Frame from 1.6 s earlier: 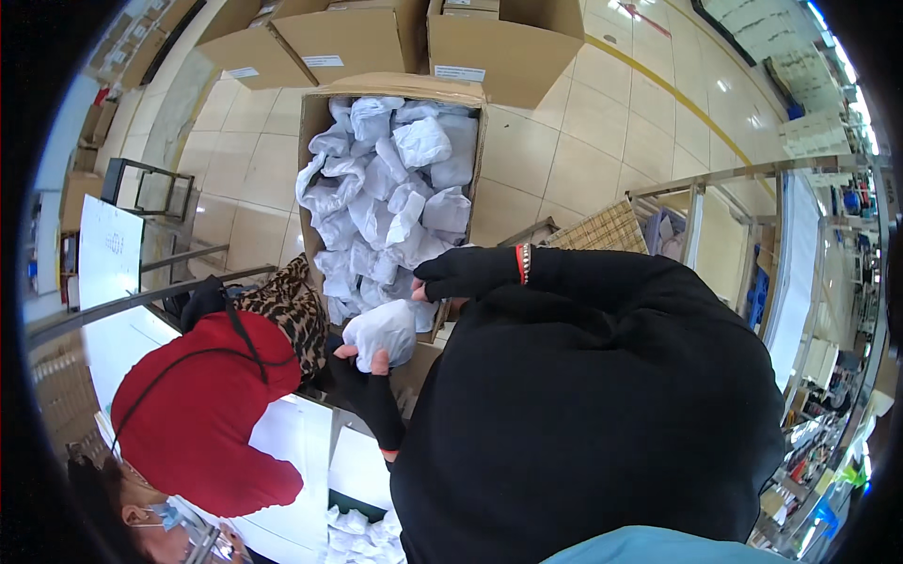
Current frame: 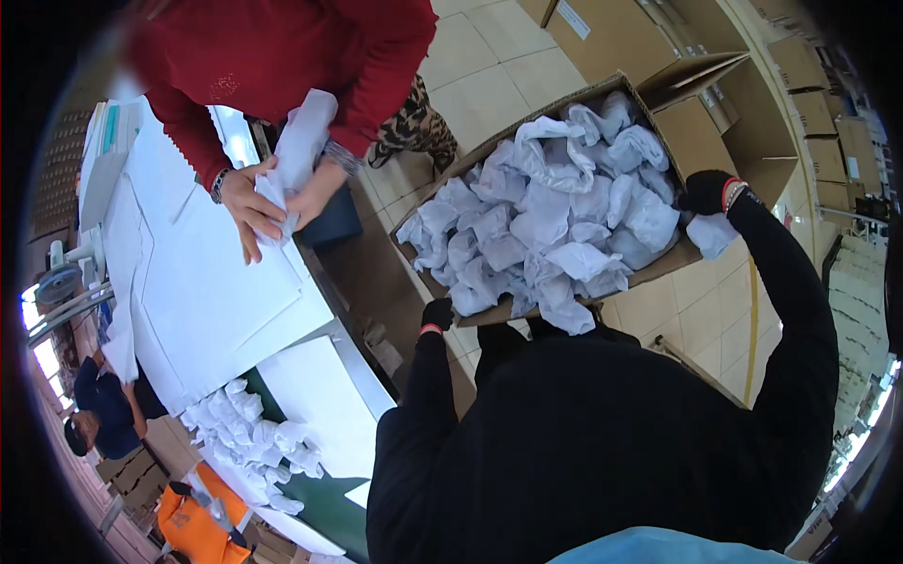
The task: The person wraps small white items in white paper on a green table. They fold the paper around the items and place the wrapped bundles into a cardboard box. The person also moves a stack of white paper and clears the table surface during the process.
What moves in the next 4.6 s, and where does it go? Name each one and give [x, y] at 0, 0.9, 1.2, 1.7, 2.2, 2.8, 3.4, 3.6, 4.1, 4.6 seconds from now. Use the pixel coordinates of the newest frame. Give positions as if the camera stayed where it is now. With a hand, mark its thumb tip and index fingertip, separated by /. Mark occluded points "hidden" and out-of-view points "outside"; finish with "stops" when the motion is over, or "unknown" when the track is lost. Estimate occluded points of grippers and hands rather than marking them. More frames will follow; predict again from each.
large cardboard box of wrapped bundles: [543, 211] [551, 228] [613, 247] [662, 251] [656, 216] [650, 222] [617, 188] [624, 184] [608, 178] [608, 178]
white paper-wrapped bundle: [711, 234] [759, 261] [807, 352] [756, 420] [689, 421] [649, 426] [669, 393] [660, 409] [725, 223] hidden
left hand: [454, 307]/[449, 299] [426, 311]/[418, 317] [443, 275]/[428, 277] [551, 124]/[524, 109] [577, 14]/[553, 0] [593, 3]/outside [507, 54]/[475, 24] [631, 195]/[631, 101] [661, 252]/[687, 243] [664, 306]/[699, 273]
right hand: [678, 205]/[695, 201] [740, 224]/[739, 222] [809, 318]/[805, 305] [749, 380]/[747, 366] [702, 396]/[698, 381] [652, 400]/[646, 385] [670, 364]/[667, 347] [659, 379]/[653, 372] [736, 240]/[740, 228] [747, 240]/[769, 211]

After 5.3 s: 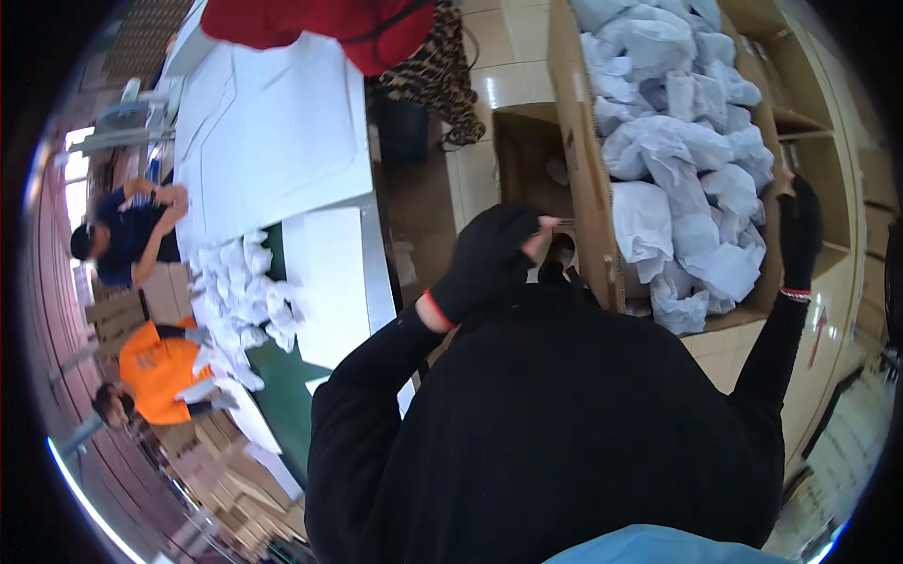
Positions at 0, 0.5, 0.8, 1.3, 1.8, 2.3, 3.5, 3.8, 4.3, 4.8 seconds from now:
bunch of white wrapped bundles: [265, 299] [265, 299] [265, 299] [265, 299] [269, 287] [271, 291] [314, 285] [466, 241] [543, 181] [536, 162]
left hand: [537, 239]/[553, 225] [429, 353]/[429, 339] [368, 401]/[331, 384] [277, 380]/[252, 390] [251, 322]/[247, 320] [245, 311]/[240, 310] [266, 266]/[268, 247] [441, 186]/[453, 174] [560, 140]/[553, 123] [497, 187]/[487, 159]
right hand: [786, 194]/[794, 175] [685, 151]/[668, 111] [366, 333]/[326, 305] [305, 286]/[258, 241] [291, 282]/[256, 252] [287, 278]/[256, 262] [308, 303]/[307, 266] [480, 244]/[491, 228] [528, 204]/[536, 186] [530, 188]/[543, 172]

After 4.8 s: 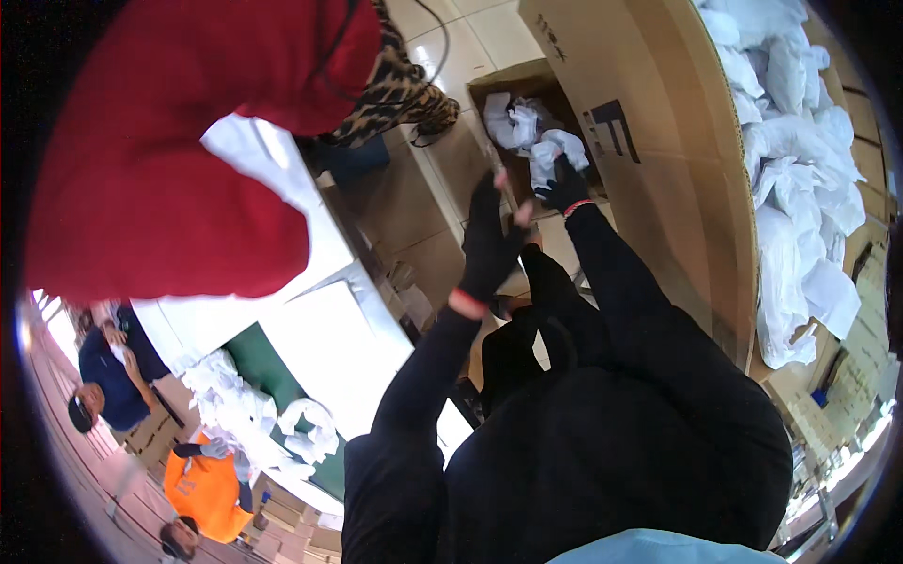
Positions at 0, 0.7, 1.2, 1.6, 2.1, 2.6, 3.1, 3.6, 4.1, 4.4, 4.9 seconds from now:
bunch of white wrapped bundles: hidden hidden hidden hidden [296, 442] [296, 442] [296, 442] [296, 442] [288, 415] [290, 406] [269, 480]
long white wrapped bundle: [298, 470] [298, 470] [298, 470] [298, 470] [294, 470] [289, 457] [289, 457] [289, 457] [284, 422] hidden hidden
curved white wrapped bundle: hidden hidden hidden hidden hidden [223, 418] [261, 435] [266, 437] [256, 415] hidden hidden
white paper-wrapped bundle: hidden hidden hidden hidden hidden hidden [209, 419] [232, 403] [224, 386] hidden hidden
left hand: [528, 211]/[502, 174] [373, 448]/[340, 449] [239, 421]/[228, 434] [271, 433]/[255, 432] [297, 462]/[293, 472] [276, 459]/[277, 454] [269, 449]/[266, 450] [304, 465]/[286, 465] [318, 432]/[277, 433] [307, 418]/[269, 408] [284, 488]/[242, 488]
right hand: [538, 176]/[548, 151] [335, 410]/[308, 400] [209, 390]/[189, 383] [238, 388]/[241, 379] [234, 403]/[223, 398] [203, 420]/[188, 415] [257, 413]/[251, 412] [232, 381]/[230, 394] [274, 370]/[238, 379] [301, 384]/[267, 395] [261, 456]/[240, 473]

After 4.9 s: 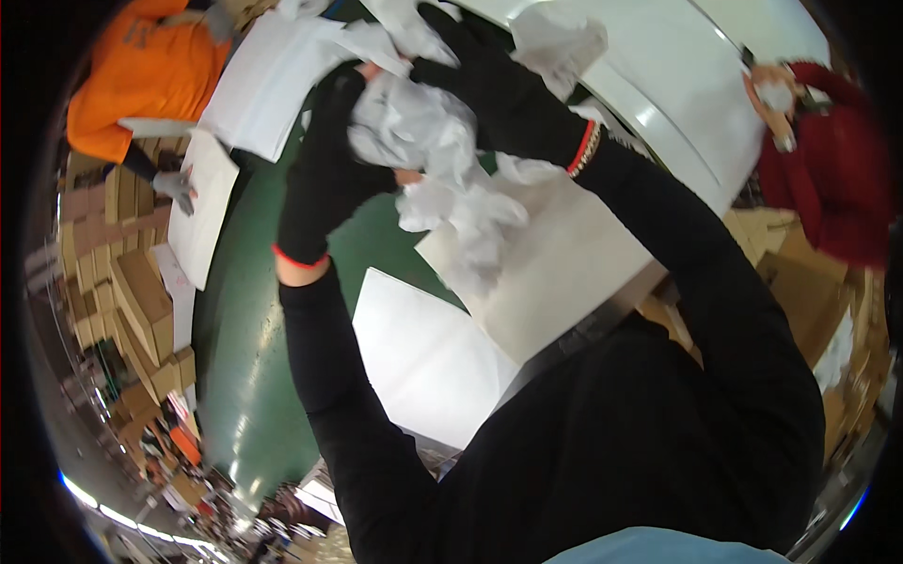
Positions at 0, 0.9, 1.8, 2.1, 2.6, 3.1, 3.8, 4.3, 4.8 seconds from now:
bunch of white wrapped bundles: [430, 141] [735, 302] [733, 301] hidden hidden hidden hidden hidden hidden
bunch of white wrapped bundles: hidden [500, 173] [500, 173] [500, 173] [492, 169] [554, 170] [742, 312] [717, 297] [717, 297]
left hand: [410, 177]/[373, 72] [715, 304]/[745, 299] [696, 334]/[720, 303] [565, 307]/[531, 245] [474, 223]/[447, 153] [536, 217]/[534, 156] [715, 311]/[745, 299] [706, 334]/[710, 335] [608, 255]/[606, 224]
right hand: [449, 113]/[407, 66] [707, 313]/[732, 304] [715, 320]/[737, 312] [652, 275]/[691, 217] [536, 217]/[519, 134] [561, 211]/[594, 138] [732, 340]/[761, 331] [723, 331]/[744, 316] [674, 275]/[680, 253]

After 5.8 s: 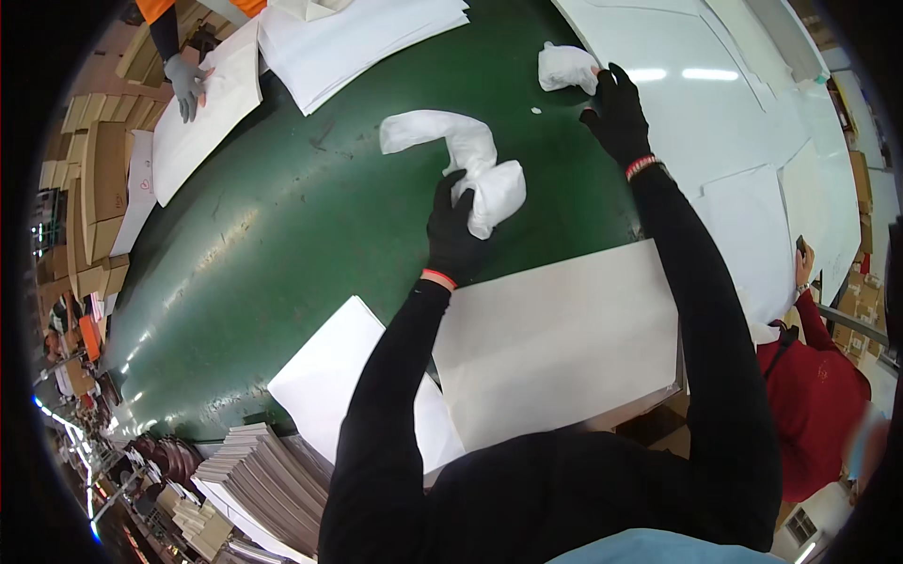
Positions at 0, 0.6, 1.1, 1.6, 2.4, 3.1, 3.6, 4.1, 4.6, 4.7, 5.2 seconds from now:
bent white wrapped bundle: [466, 152] [475, 148] [436, 178] [619, 412] hidden hidden hidden hidden hidden hidden hidden
small white wrapped bundle: [567, 68] [620, 244] [633, 439] hidden hidden hidden hidden hidden hidden hidden hidden
metal stool with woven seat: hidden hidden hidden hidden hidden hidden [472, 503] [489, 520] [498, 511] [506, 498] [498, 513]
left hand: [493, 215]/[477, 180] [488, 213]/[475, 184] [464, 203]/[464, 187] [603, 447]/[614, 423] [563, 461]/[558, 442] [442, 499]/[440, 488] [491, 503]/[490, 494] [523, 501]/[507, 490] [535, 491]/[524, 486] [548, 472]/[539, 468] [534, 503]/[523, 491]
right hand: [589, 113]/[600, 73] [612, 281]/[636, 228] [631, 451]/[625, 442] [608, 441]/[605, 435] [580, 452]/[586, 440] [556, 383]/[597, 350] [598, 352]/[632, 310] [611, 311]/[648, 268] [596, 332]/[632, 286] [595, 332]/[627, 285] [596, 343]/[632, 299]

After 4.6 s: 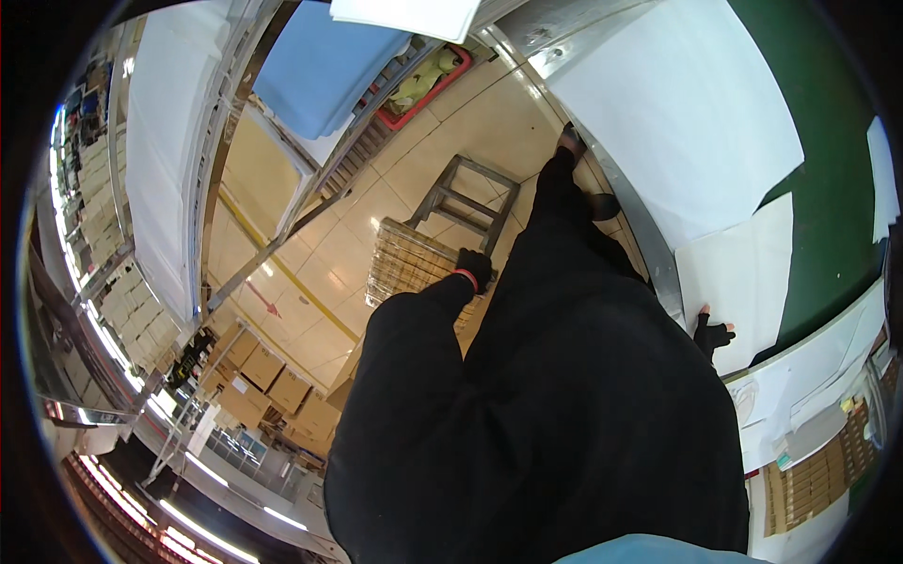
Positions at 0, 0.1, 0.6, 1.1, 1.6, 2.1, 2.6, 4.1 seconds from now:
metal stool with woven seat: [430, 254] [440, 251] [435, 257] [479, 215] hidden hidden hidden hidden
off-white paper sheet: [736, 282] [736, 282] [736, 282] [736, 282] [736, 282] [733, 288] [706, 261] [728, 262]
left hand: [484, 287]/[482, 269] [498, 286]/[498, 273] [477, 295]/[481, 274] [504, 263]/[506, 244] [479, 173]/[502, 157] [554, 193]/[566, 177] [740, 230]/[760, 221] [721, 279]/[774, 255]
right hand: [704, 307]/[731, 328] [703, 305]/[731, 323] [704, 311]/[732, 332] [692, 307]/[721, 330] [690, 302]/[720, 325] [723, 319]/[725, 323] [738, 327]/[744, 317] [760, 311]/[768, 281]

